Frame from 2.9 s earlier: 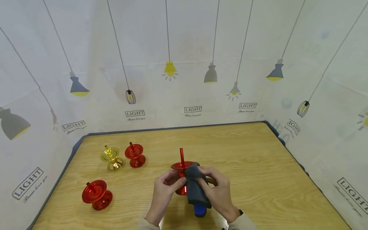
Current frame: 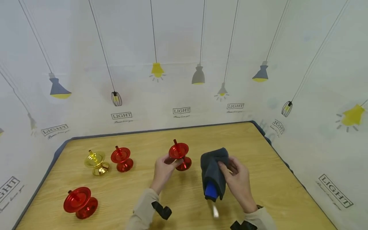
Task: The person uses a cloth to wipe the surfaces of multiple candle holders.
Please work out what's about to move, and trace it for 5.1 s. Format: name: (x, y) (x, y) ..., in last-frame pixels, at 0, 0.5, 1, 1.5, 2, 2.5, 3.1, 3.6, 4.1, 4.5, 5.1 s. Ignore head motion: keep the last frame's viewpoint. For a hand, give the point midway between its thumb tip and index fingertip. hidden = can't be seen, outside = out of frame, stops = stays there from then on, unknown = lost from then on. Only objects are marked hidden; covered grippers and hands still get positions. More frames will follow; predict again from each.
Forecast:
red metallic candle holder: (180, 155) (189, 148) stops
red metallic candle holder: (122, 159) (122, 159) (122, 159) (122, 159) (122, 159) (128, 158) (181, 170) (182, 181) (181, 196) (183, 188) (182, 192)
dark gray and blue cloth: (213, 172) (222, 182) (216, 184) (209, 185) (204, 188) (205, 188) (204, 178) (201, 190) (201, 196) stops
left hand: (182, 153) (191, 148) (191, 145) (164, 144) (124, 155) (131, 156) (184, 166) (189, 177) (188, 187) (190, 184) (188, 186)
right hand: (217, 158) (226, 166) (219, 167) (211, 167) (205, 171) (206, 170) (208, 160) (200, 169) (197, 179) (197, 173) (197, 175)

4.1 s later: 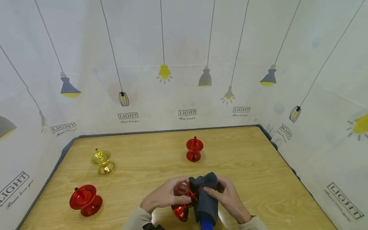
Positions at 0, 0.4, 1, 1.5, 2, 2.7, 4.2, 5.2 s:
red metallic candle holder: (186, 197) (188, 190) (187, 194) (188, 187) (183, 192) (184, 183) (180, 193) (184, 191)
dark gray and blue cloth: (206, 199) (205, 194) (206, 196) (205, 192) (200, 196) (200, 190) (198, 194) (202, 193)
left hand: (193, 189) (194, 186) (193, 188) (193, 185) (188, 187) (187, 180) (187, 189) (189, 188)
right hand: (202, 181) (202, 175) (202, 177) (203, 173) (197, 176) (200, 170) (194, 175) (199, 174)

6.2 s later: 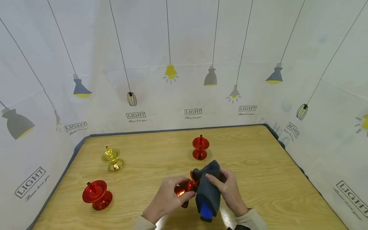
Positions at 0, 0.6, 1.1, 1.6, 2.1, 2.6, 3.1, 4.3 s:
red metallic candle holder: (189, 187) (189, 184) (188, 197) (188, 185) (188, 196) (187, 184) (187, 193) (184, 181)
dark gray and blue cloth: (208, 190) (206, 188) (208, 195) (204, 189) (207, 194) (203, 188) (207, 191) (208, 181)
left hand: (195, 185) (192, 182) (193, 190) (189, 184) (193, 191) (189, 182) (193, 188) (186, 176)

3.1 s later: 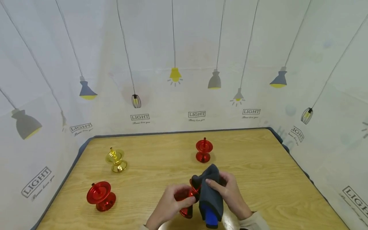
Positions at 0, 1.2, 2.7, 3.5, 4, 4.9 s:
red metallic candle holder: (190, 195) (187, 184) (194, 186) (195, 187) (193, 186) (192, 185)
dark gray and blue cloth: (210, 194) (211, 184) (206, 185) (208, 187) (206, 187) (205, 185)
left hand: (196, 190) (190, 178) (198, 183) (197, 185) (197, 184) (195, 181)
right hand: (205, 175) (213, 167) (203, 175) stops

